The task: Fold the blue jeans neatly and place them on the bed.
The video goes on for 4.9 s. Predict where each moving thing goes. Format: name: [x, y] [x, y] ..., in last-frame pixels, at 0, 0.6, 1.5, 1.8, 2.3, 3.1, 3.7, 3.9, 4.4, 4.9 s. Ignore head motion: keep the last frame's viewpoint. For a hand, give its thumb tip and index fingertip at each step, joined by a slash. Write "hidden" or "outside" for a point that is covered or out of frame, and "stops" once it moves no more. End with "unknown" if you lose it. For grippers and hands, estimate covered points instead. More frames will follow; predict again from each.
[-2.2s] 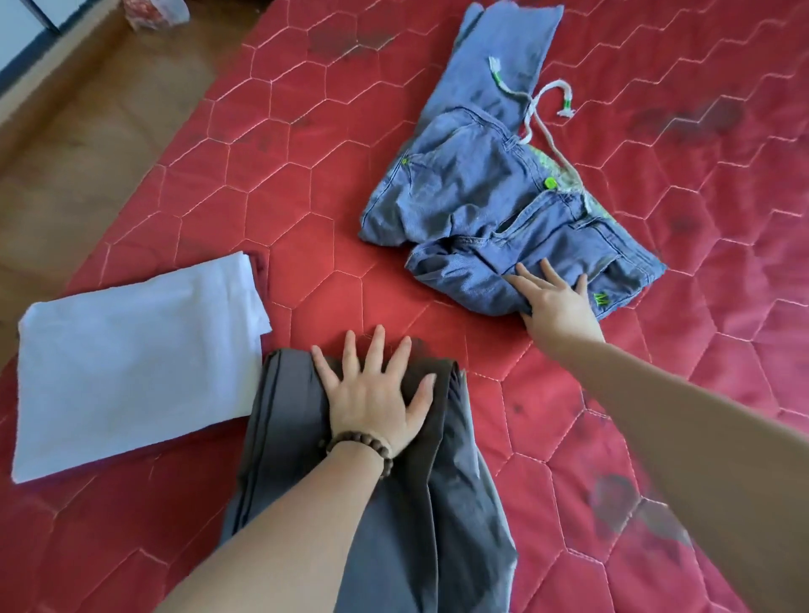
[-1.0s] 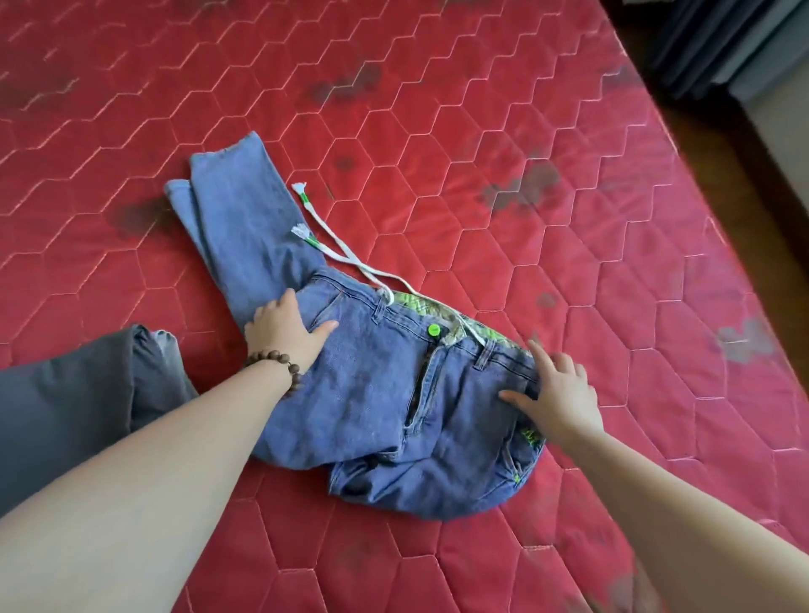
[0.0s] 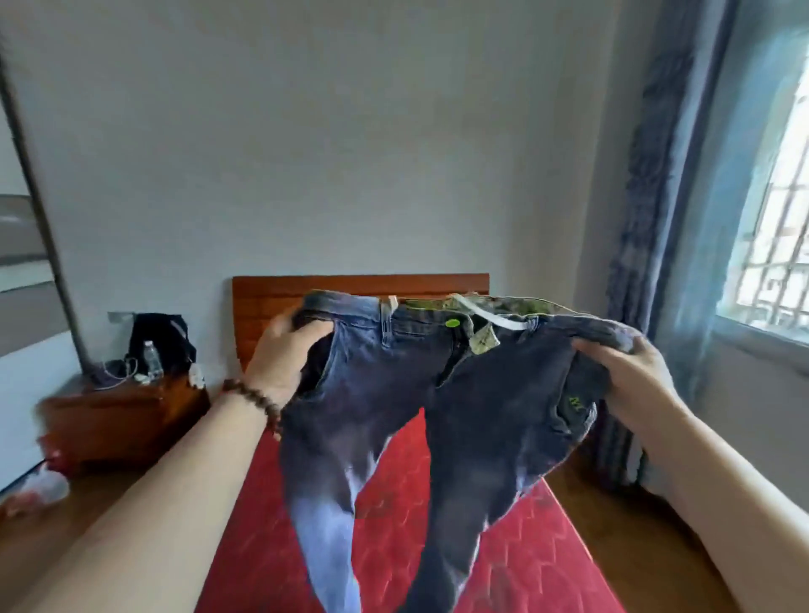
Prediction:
blue jeans with white drawstring: [436, 392] [496, 435] [497, 426] [506, 407] [501, 420] [480, 397] [570, 412] [593, 417] [583, 414] [548, 422]
left hand: [330, 321]/[334, 316] [346, 307]/[358, 299] [367, 294]/[361, 307] [442, 274]/[438, 283] [490, 257]/[489, 269] [456, 241]/[469, 237] [467, 276]/[446, 268] [501, 294]/[480, 290] [528, 282]/[529, 283] [535, 267]/[535, 267]
right hand: [571, 341]/[579, 328] [627, 311]/[622, 304] [637, 312]/[633, 322] [591, 287]/[587, 301] [485, 304]/[473, 272] [543, 284]/[529, 281] [566, 235]/[573, 231] [604, 232]/[612, 230] [665, 233]/[656, 228] [640, 404]/[603, 379]

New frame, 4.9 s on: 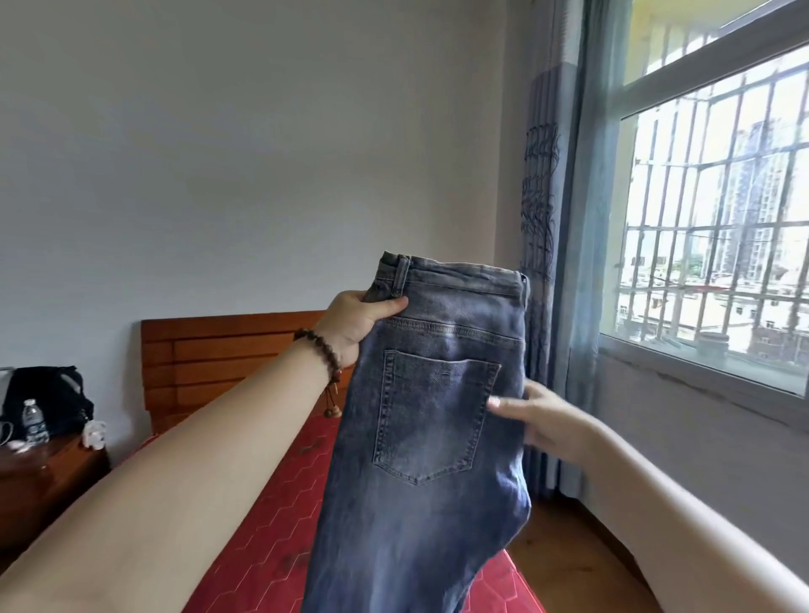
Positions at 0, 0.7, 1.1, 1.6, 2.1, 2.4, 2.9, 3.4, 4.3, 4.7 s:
blue jeans with white drawstring: [423, 436] [376, 429] [363, 438] [363, 440] [372, 456] [356, 470] [346, 458] [339, 462] [357, 466] [364, 467]
left hand: [407, 305]/[407, 305] [252, 349]/[298, 366] [255, 349]/[303, 363] [304, 347]/[333, 367] [330, 355]/[347, 353] [308, 347]/[308, 351] [290, 339]/[293, 344] [271, 315]/[318, 338] [286, 362]/[293, 357] [293, 349]/[292, 350]
right hand: [486, 411]/[472, 395] [396, 325]/[389, 324] [398, 336]/[391, 307] [432, 297]/[423, 322] [442, 353]/[436, 351] [436, 337]/[444, 357] [433, 353]/[433, 348] [435, 371]/[434, 373] [419, 366]/[412, 350] [424, 337]/[427, 322]

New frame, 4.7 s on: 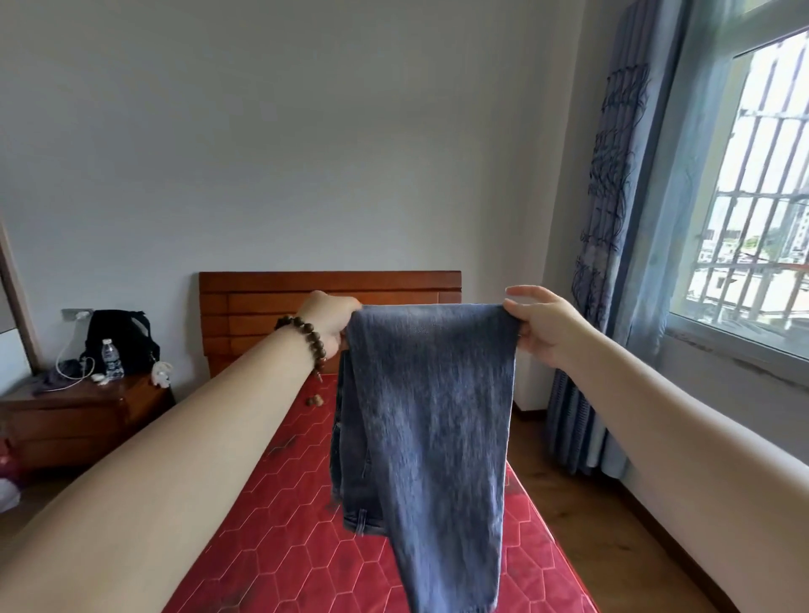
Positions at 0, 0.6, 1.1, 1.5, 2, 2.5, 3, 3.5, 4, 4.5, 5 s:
blue jeans with white drawstring: [430, 436] [417, 430] [401, 436] [399, 437] [395, 436] [386, 412] [371, 379] [369, 368] [376, 560] outside outside
left hand: [359, 309]/[359, 310] [353, 294]/[356, 263] [350, 309]/[362, 288] [346, 315]/[355, 302] [353, 313]/[351, 304] [340, 325]/[342, 312] [325, 312]/[320, 308] [334, 338]/[331, 336] [328, 606]/[330, 608] outside outside
right hand: [500, 305]/[502, 289] [498, 304]/[508, 260] [476, 319]/[473, 282] [472, 314]/[466, 306] [465, 310]/[463, 304] [459, 329]/[452, 319] [435, 308]/[431, 307] [416, 336]/[415, 334] [433, 598]/[431, 593] outside outside

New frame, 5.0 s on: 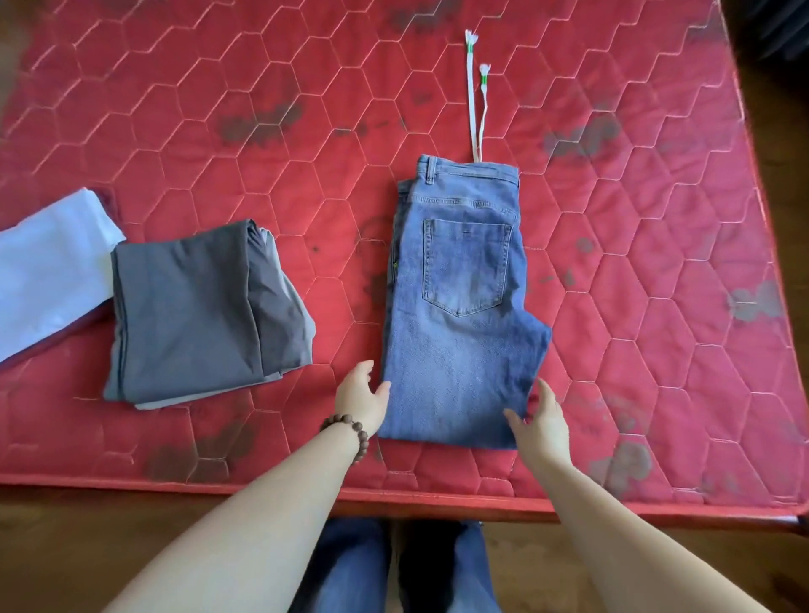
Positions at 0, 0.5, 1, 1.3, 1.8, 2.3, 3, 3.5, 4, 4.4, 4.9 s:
blue jeans with white drawstring: [461, 313] [457, 324] [456, 335] [457, 337] [455, 321] [453, 310] [455, 318] [458, 326] stops
left hand: [386, 382]/[369, 362] [382, 389]/[379, 397] [413, 277]/[400, 266] [413, 261]/[403, 268] [412, 229]/[408, 231] [426, 212]/[434, 188] [438, 234]/[447, 207] [440, 367]/[439, 328] [431, 390]/[437, 356] [368, 366]/[407, 354] [371, 363]/[417, 357]
right hand: [508, 411]/[534, 378] [509, 414]/[517, 424] [500, 307]/[528, 299] [497, 300]/[522, 312] [495, 234]/[506, 246] [474, 227]/[482, 202] [467, 228]/[467, 201] [463, 367]/[483, 333] [433, 386]/[430, 350] [539, 399]/[516, 353] [541, 376]/[487, 356]

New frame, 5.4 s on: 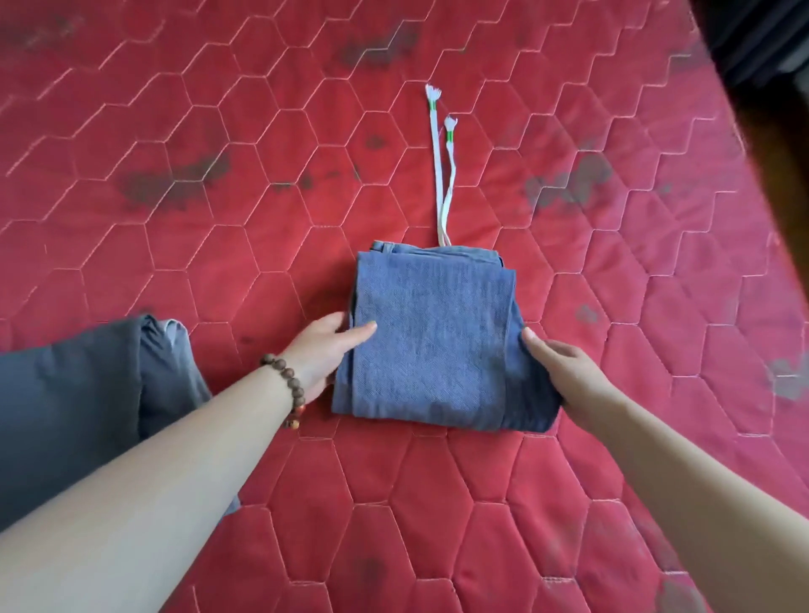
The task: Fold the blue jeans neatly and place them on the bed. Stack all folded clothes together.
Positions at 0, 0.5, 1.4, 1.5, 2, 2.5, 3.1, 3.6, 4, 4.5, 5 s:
blue jeans with white drawstring: [440, 339] [443, 328] [443, 325] [440, 326] [428, 390] [256, 401] outside outside [4, 471] outside outside
left hand: [375, 327]/[379, 324] [379, 304]/[363, 307] [408, 320]/[395, 280] [409, 325]/[391, 279] [397, 382]/[368, 331] [246, 377]/[207, 309] outside outside [52, 454]/[31, 395] [8, 445]/[5, 391] outside
right hand: [513, 332]/[508, 355] [522, 317]/[531, 324] [449, 322]/[487, 275] [452, 330]/[488, 280] [443, 385]/[458, 315] [334, 372]/[329, 290] [79, 454]/[66, 379] [32, 416]/[41, 359] [78, 440]/[68, 385] [79, 412]/[87, 374] outside

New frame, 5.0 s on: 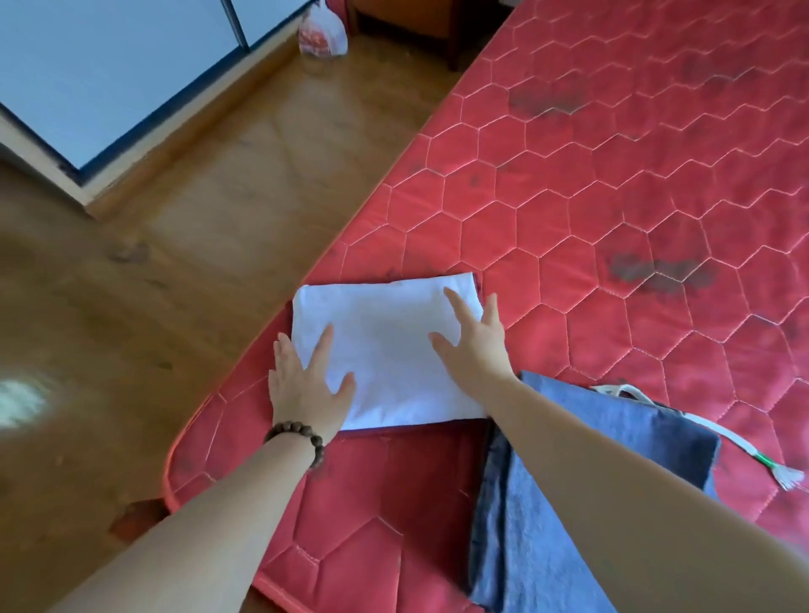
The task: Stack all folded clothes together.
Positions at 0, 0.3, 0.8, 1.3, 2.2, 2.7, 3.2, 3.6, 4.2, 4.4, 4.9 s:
blue jeans with white drawstring: [569, 506] [569, 506] [569, 506] [569, 506] [569, 506] [569, 506] [569, 506] outside outside outside outside
folded white and maroon shirts: [389, 351] [385, 355] [421, 382] [681, 508] [605, 509] [638, 522] [608, 509] [612, 512] [609, 531] [599, 567] [604, 588]
left hand: [349, 370]/[325, 320] [337, 366]/[326, 328] [349, 371]/[345, 323] [565, 472]/[569, 408] [586, 506]/[584, 443] [568, 449]/[534, 388] [577, 487]/[552, 414] [566, 493]/[546, 410] [575, 518]/[538, 423] [546, 539]/[524, 445] [553, 559]/[528, 460]
right hand: [435, 331]/[449, 286] [430, 339]/[455, 297] [478, 360]/[491, 316] [768, 505]/[794, 449] [636, 513]/[632, 459] [768, 527]/[798, 480] [635, 498]/[665, 444] [646, 518]/[671, 453] [662, 519]/[679, 467] [649, 573]/[678, 505] [653, 599]/[683, 524]

